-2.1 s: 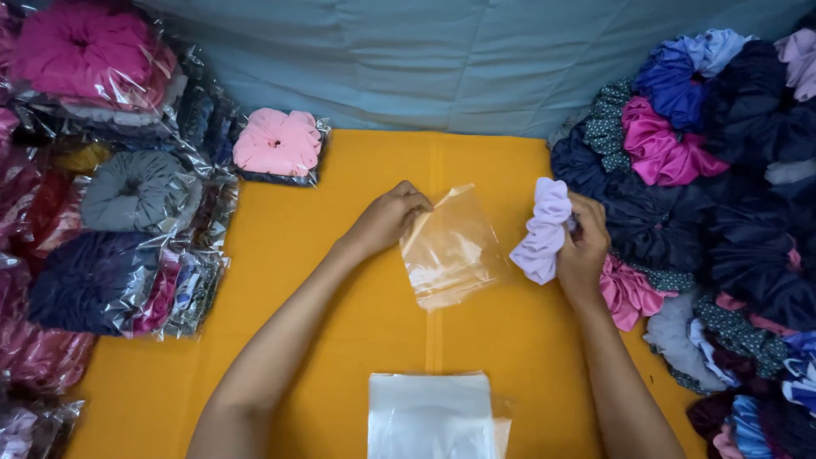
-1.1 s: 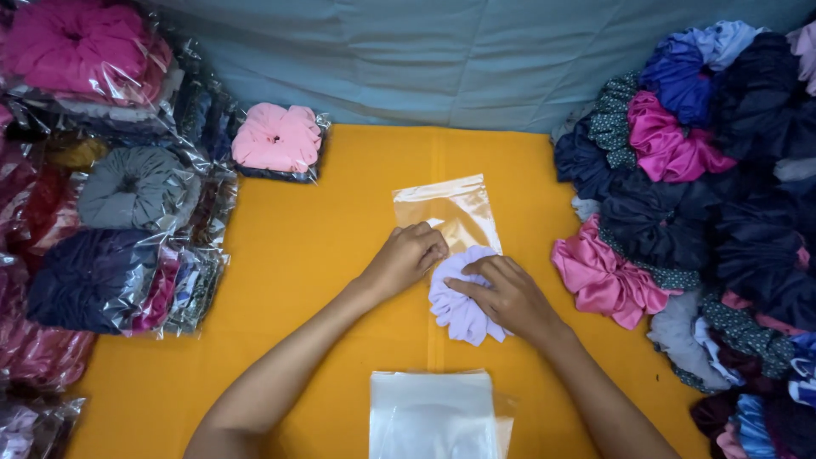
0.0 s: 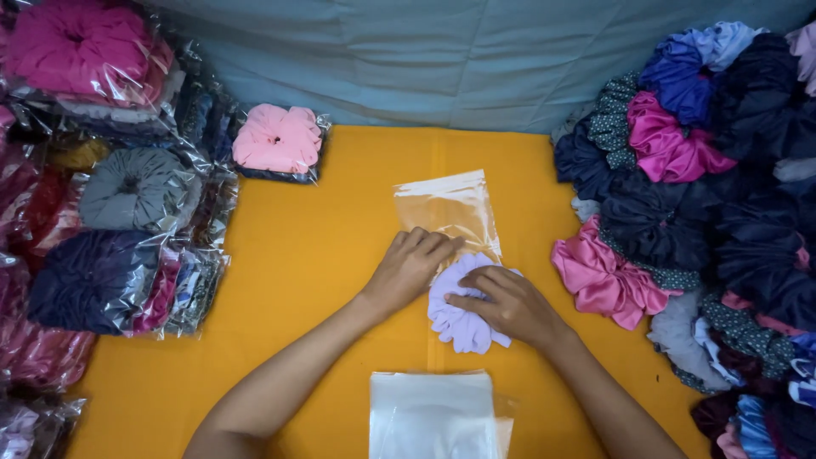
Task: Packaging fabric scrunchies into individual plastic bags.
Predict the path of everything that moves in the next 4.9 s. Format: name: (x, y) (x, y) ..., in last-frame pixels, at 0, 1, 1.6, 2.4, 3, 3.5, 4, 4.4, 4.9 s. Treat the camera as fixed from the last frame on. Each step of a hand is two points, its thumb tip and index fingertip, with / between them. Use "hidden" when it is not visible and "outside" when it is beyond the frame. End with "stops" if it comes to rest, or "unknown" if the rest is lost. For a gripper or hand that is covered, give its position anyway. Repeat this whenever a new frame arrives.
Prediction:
lavender fabric scrunchie: (469, 302) (463, 297) (469, 275) (473, 250) (478, 248) (474, 238) (470, 238) (459, 225) (479, 244)
clear plastic bag: (449, 224) (449, 217) (452, 206) (462, 203) (457, 203) (452, 204) (456, 207) (453, 207) (473, 226)
left hand: (437, 265)/(457, 246) (437, 253)/(453, 244) (434, 249)/(441, 241) (440, 250)/(438, 249) (437, 248)/(432, 233) (440, 245)/(439, 236) (439, 242)/(438, 234) (435, 240)/(434, 232) (444, 256)/(448, 240)
right hand: (463, 300)/(451, 298) (454, 290)/(445, 292) (469, 263)/(472, 228) (480, 240)/(492, 231) (461, 268)/(450, 243) (454, 257)/(445, 233) (461, 268)/(460, 238) (459, 247)/(449, 209) (473, 273)/(466, 233)

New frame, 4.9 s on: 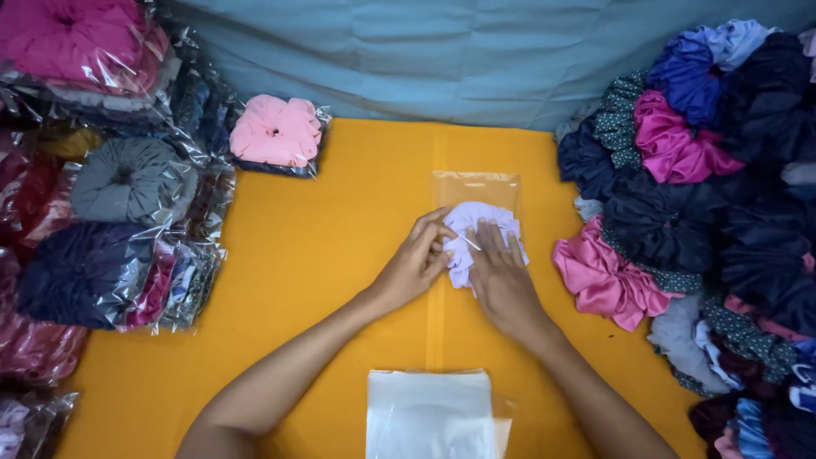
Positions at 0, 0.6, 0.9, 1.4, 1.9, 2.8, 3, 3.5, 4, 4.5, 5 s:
lavender fabric scrunchie: (482, 242) (476, 221) (474, 219) (474, 218) (474, 209) stops
left hand: (447, 254)/(451, 237) (440, 269)/(452, 240) (438, 269)/(455, 245) (468, 311)/(470, 283) (471, 320)/(461, 281) (467, 322)/(454, 278) (472, 341)/(470, 297) (503, 198)/(504, 179) (500, 215)/(507, 185) (500, 226)/(514, 196) (496, 224)/(511, 207)
right hand: (475, 271)/(469, 230) (463, 247)/(459, 206) (458, 247)/(452, 210) (452, 238)/(451, 202) (455, 235)/(451, 195) (452, 219)/(451, 181) (455, 223)/(450, 181) (450, 228)/(454, 194) (457, 263)/(464, 233) (452, 262)/(461, 233) (459, 277)/(463, 249)

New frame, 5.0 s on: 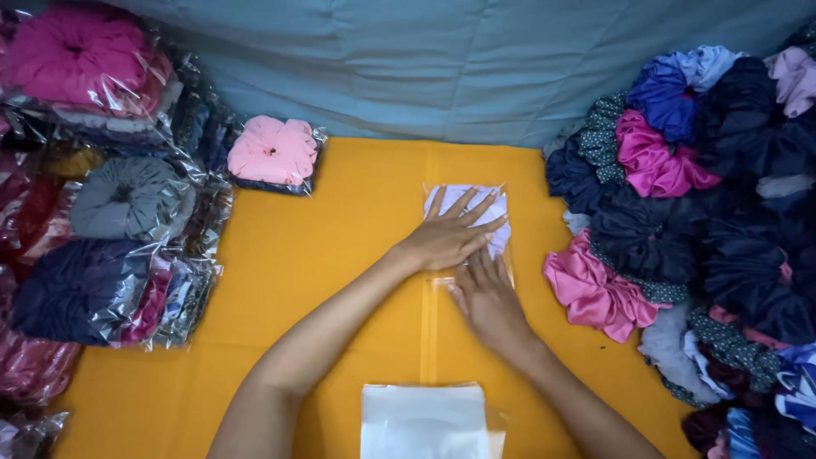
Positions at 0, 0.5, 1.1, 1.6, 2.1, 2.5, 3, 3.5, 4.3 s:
left hand: (486, 238)/(500, 222) (479, 243)/(498, 225) (482, 254)/(501, 225) (481, 256)/(499, 227) (481, 257)/(499, 228) (463, 264)/(467, 249) (438, 273)/(445, 257) (445, 263)/(435, 258) (441, 257)/(436, 253)
right hand: (451, 289)/(455, 262) (493, 272)/(486, 266) (517, 260)/(519, 236) (511, 271)/(503, 261) (508, 262)/(509, 258) (506, 252)/(507, 247) (509, 249)/(511, 244) stops

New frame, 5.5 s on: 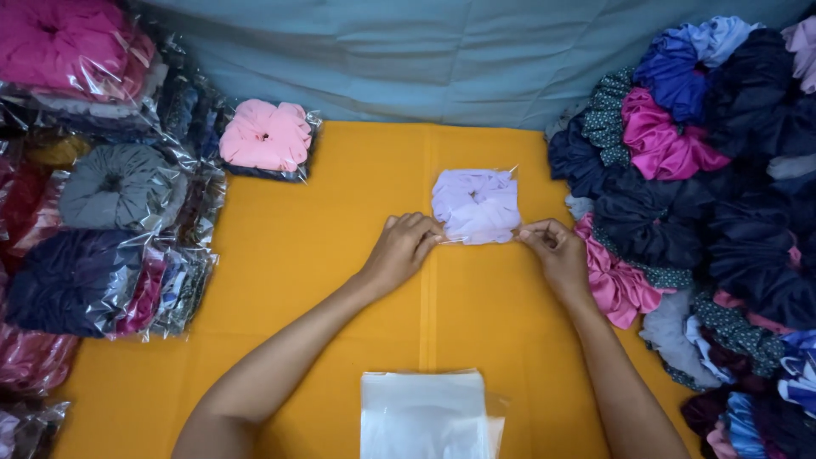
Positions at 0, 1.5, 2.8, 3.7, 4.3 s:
lavender fabric scrunchie: (476, 205) (473, 196) (464, 221) (463, 218) (458, 220)
clear plastic bag: (476, 205) (473, 196) (464, 221) (463, 218) (458, 220)
left hand: (440, 242)/(438, 239) (439, 223)/(444, 209) (456, 217)/(447, 182) stops
right hand: (519, 235)/(519, 232) (518, 221)/(513, 207) (492, 194)/(495, 192) (503, 179)/(501, 188) (463, 223)/(465, 184)

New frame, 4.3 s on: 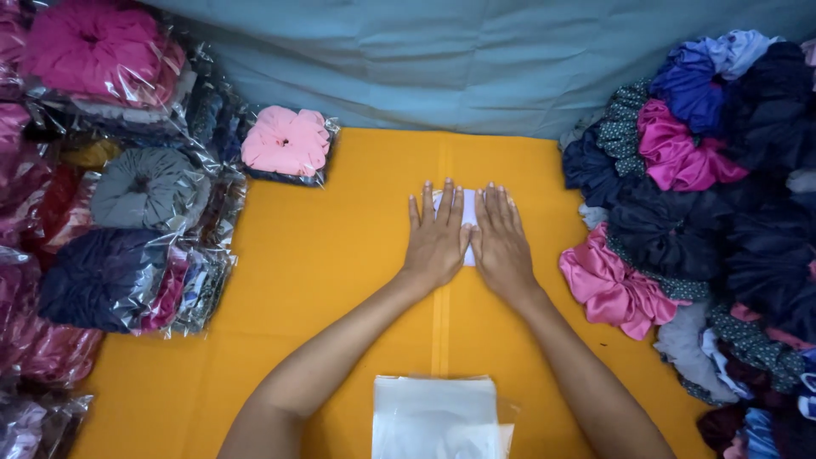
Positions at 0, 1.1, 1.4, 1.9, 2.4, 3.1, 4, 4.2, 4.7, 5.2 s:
lavender fabric scrunchie: (471, 227) (467, 225) (466, 224) (466, 224) (464, 225) (467, 232) (376, 173) (328, 154) (289, 133) (280, 133)
clear plastic bag: (471, 227) (467, 225) (466, 224) (466, 224) (464, 225) (467, 232) (376, 173) (328, 154) (289, 133) (280, 133)
left hand: (467, 227)/(459, 191) (465, 229)/(456, 194) (459, 228)/(455, 193) (463, 228)/(456, 192) (467, 229)/(451, 210) (436, 226)/(435, 188) (332, 157)/(317, 133) (290, 138)/(273, 119) (262, 114)/(253, 102) (288, 119)/(276, 101)
right hand: (476, 230)/(478, 192) (474, 232)/(478, 194) (474, 231)/(478, 193) (474, 230)/(480, 192) (476, 230)/(479, 192) (491, 236)/(494, 188) (401, 177)/(408, 139) (355, 157)/(364, 120) (310, 133)/(329, 106) (306, 130)/(329, 109)

